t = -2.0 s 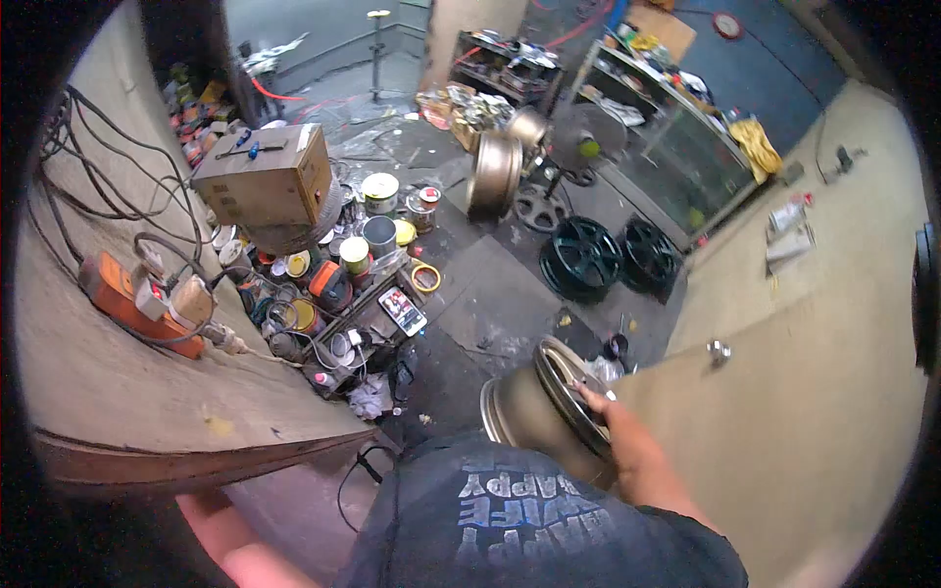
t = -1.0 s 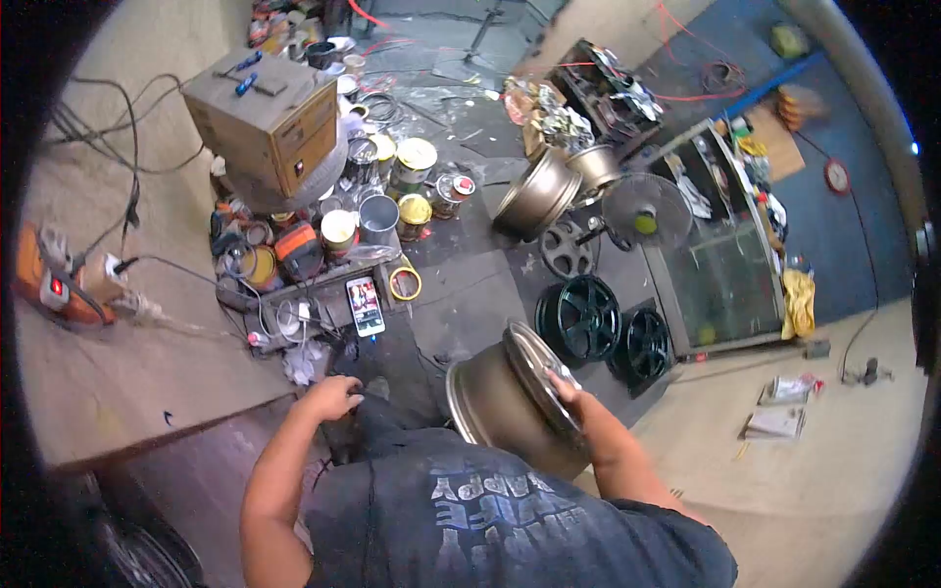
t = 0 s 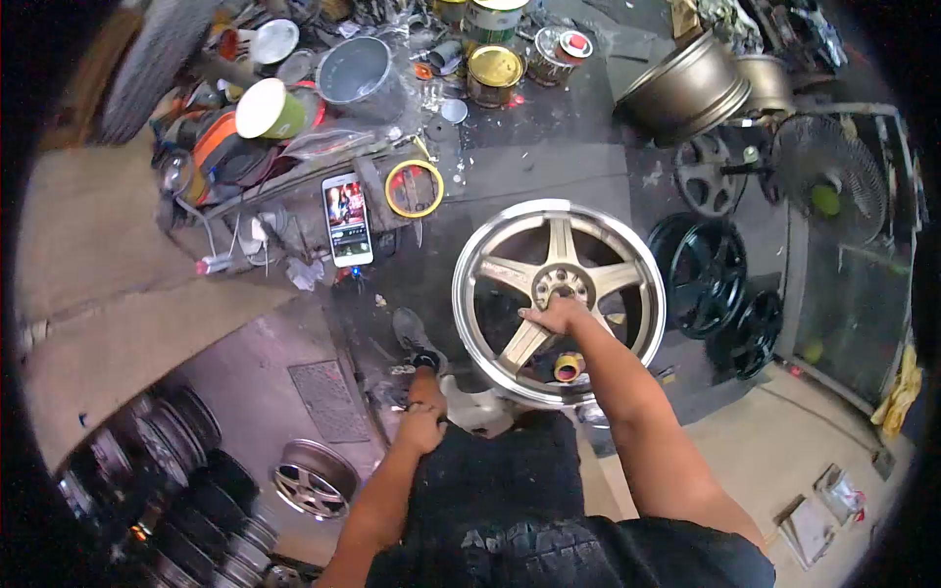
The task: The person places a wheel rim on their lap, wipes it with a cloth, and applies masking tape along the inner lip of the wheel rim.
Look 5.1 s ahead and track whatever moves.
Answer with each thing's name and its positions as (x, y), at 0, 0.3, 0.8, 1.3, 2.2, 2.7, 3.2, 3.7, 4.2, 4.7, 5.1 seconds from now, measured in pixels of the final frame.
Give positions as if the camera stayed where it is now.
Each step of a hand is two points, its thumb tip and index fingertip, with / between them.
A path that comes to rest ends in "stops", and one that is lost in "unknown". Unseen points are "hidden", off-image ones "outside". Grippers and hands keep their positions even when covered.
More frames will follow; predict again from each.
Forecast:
bronze five-spoke wheel rim with polished lip: (559, 298) (512, 274) (491, 282) (492, 281) (488, 291) stops
stained white wiping cloth: hidden hidden hidden hidden hidden (559, 405) (556, 403) (575, 398) (599, 391) (630, 381) (519, 358)
left hand: (442, 426)/(438, 413) (426, 404)/(421, 395) (404, 370)/(401, 363) (392, 349)/(392, 344) (440, 417)/(442, 414) (443, 453)/(448, 450) (408, 444)/(409, 437) (413, 459)/(413, 452) (343, 401)/(336, 393) (446, 383)/(453, 374) (478, 376)/(478, 354)
right hand: (518, 314)/(554, 304) (479, 292)/(509, 274) (464, 295)/(487, 288) (463, 299)/(485, 292) (515, 343)/(522, 312) (585, 367)/(592, 372) (559, 399)/(560, 396) (557, 392)/(563, 394) (563, 386)/(567, 387) (645, 379)/(636, 367) (538, 368)/(541, 343)

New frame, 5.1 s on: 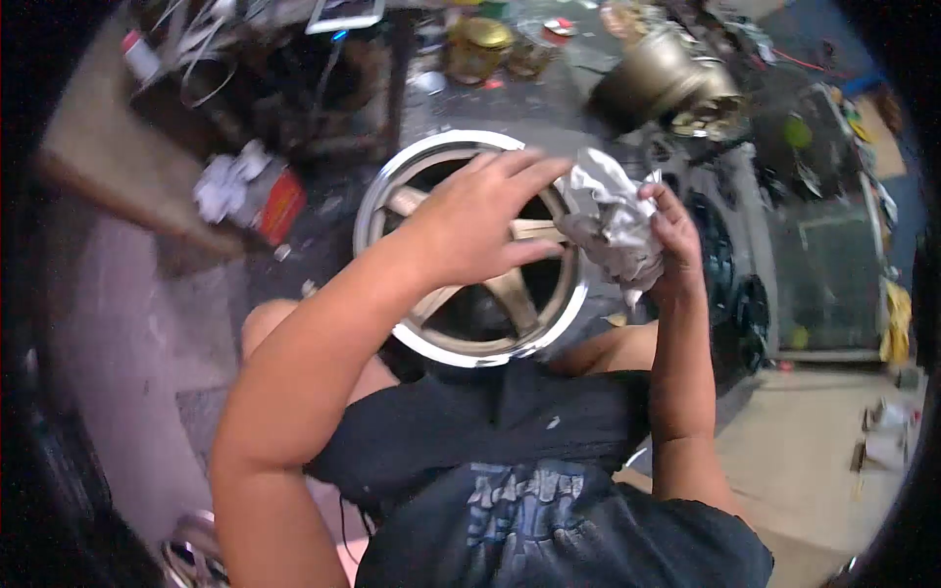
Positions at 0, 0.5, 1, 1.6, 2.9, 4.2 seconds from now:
stained white wiping cloth: (610, 220) (499, 220) (568, 194) (683, 239) (370, 279) (375, 287)
left hand: (551, 245)/(563, 165) (490, 180)/(471, 167) (485, 100)/(488, 88) (560, 208)/(532, 111) (402, 333)/(406, 323) (430, 346)/(408, 324)
right hand: (655, 219)/(639, 190) (543, 214)/(538, 187) (694, 194)/(659, 174) (780, 227)/(752, 206) (371, 236)/(375, 222) (372, 268)/(379, 252)

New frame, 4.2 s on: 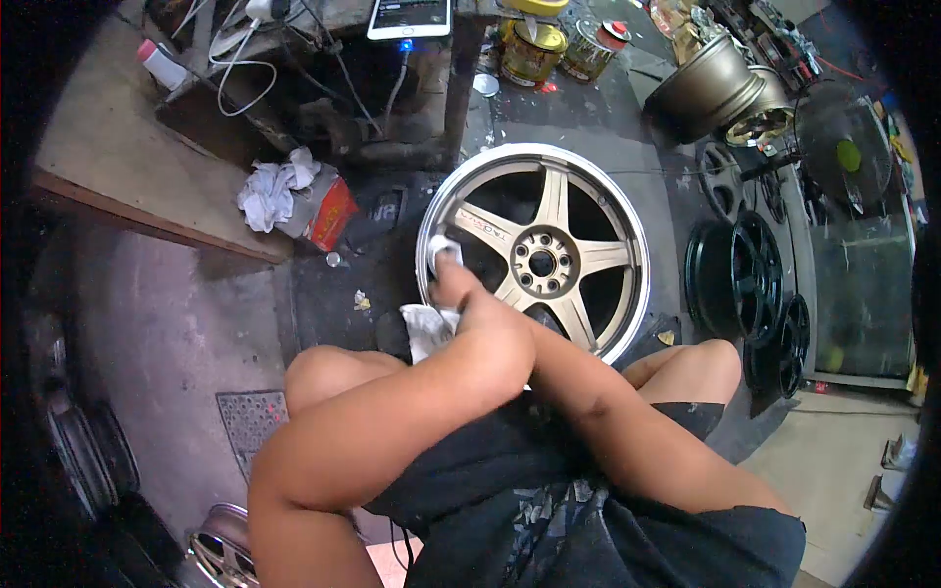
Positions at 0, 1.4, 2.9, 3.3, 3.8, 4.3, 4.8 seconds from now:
stained white wiping cloth: (435, 312) (513, 403) (602, 334) (571, 355) (585, 282) (572, 268) (549, 252)
left hand: (492, 380)/(471, 356) (558, 454)/(559, 438) (621, 378)/(619, 369) (612, 393)/(610, 386) (591, 325)/(590, 317) (583, 294)/(584, 286) (567, 269)/(566, 262)
right hand: (429, 286)/(437, 268) (503, 379)/(511, 375) (627, 315)/(633, 305) (609, 334)/(610, 334) (629, 264)/(632, 258) (614, 246)/(615, 244) (583, 207)/(586, 210)

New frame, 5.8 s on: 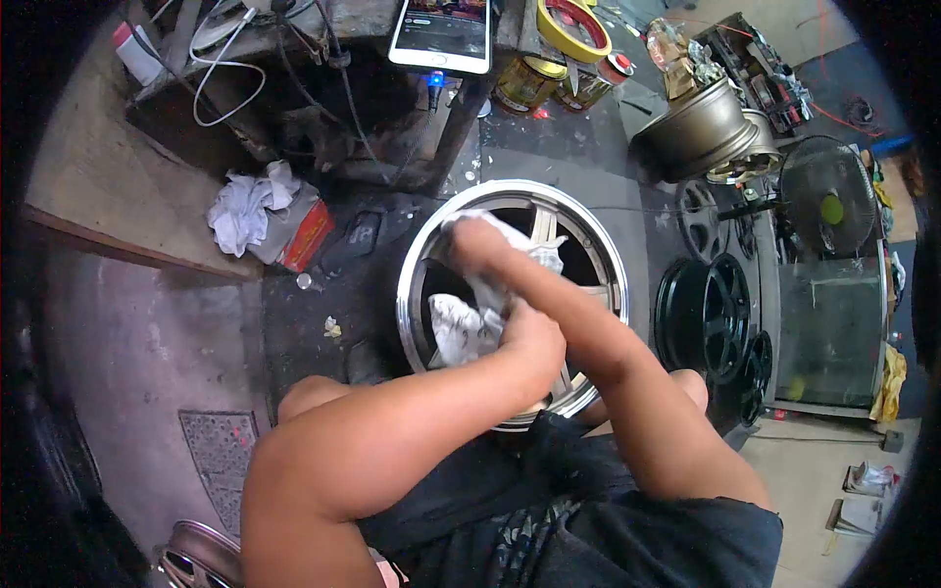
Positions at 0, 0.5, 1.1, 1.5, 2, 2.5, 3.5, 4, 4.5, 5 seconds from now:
stained white wiping cloth: (482, 301) (473, 309) (471, 335) (505, 348) (511, 280) (490, 275) (619, 409) (544, 287) (553, 317) (598, 425)
left hand: (535, 358)/(538, 346) (534, 337)/(532, 329) (531, 380)/(542, 360) (541, 412)/(543, 403) (554, 337)/(555, 326) (530, 340)/(541, 317) (599, 440)/(599, 429) (583, 322)/(578, 313) (592, 325)/(588, 318) (534, 336)/(542, 321)
right hand: (453, 253)/(461, 247) (500, 226)/(503, 219) (457, 255)/(459, 251) (451, 320)/(441, 315) (542, 208)/(535, 209) (512, 215)/(500, 218) (559, 404)/(562, 394) (530, 211)/(516, 199) (613, 294)/(614, 288) (564, 376)/(546, 379)

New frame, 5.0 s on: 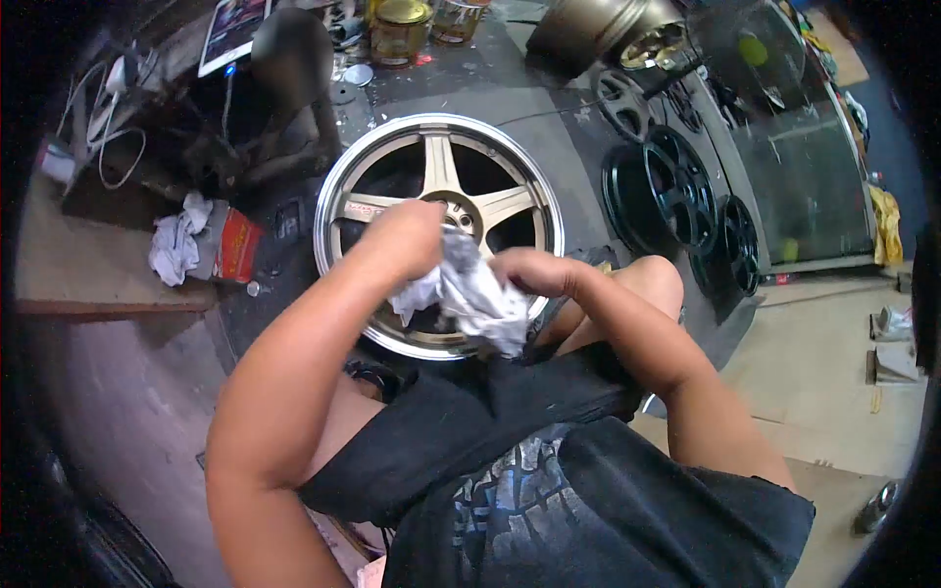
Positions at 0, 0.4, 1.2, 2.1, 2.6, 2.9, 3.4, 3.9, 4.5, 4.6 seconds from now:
stained white wiping cloth: (470, 291) (662, 199) (649, 396) stops
left hand: (426, 241)/(433, 227) (478, 245)/(488, 208) (593, 394)/(600, 392) outside outside/(697, 563) (683, 580)/(720, 520) (719, 482)/(788, 443) (671, 446)/(789, 432) (618, 465)/(770, 432) (656, 429)/(792, 465)
right hand: (489, 278)/(476, 289) (648, 215)/(649, 181) (610, 345)/(613, 352) (644, 218)/(642, 208) (570, 208)/(559, 185) (585, 214)/(570, 185) (586, 228)/(571, 197) (581, 229)/(563, 194) (571, 227)/(552, 195) (567, 226)/(550, 196)

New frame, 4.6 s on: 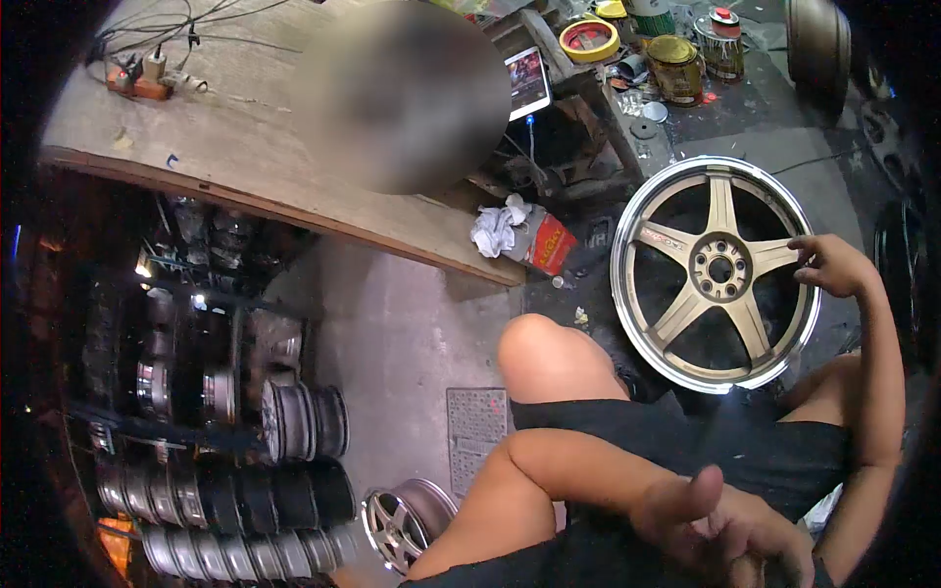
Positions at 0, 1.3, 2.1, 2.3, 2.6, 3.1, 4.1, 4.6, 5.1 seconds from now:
yellow masking tape roll with red core: (588, 40) (588, 40) (588, 40) (593, 39) (634, 13) (744, 136) (712, 311) (670, 377) (698, 346)
right hand: (804, 280)/(796, 247) (803, 279)/(795, 245) (778, 286)/(769, 252) (774, 283)/(765, 250) (763, 220)/(756, 191) (761, 180)/(753, 165) (707, 353)/(718, 338) (667, 421)/(672, 398) (698, 353)/(703, 347)

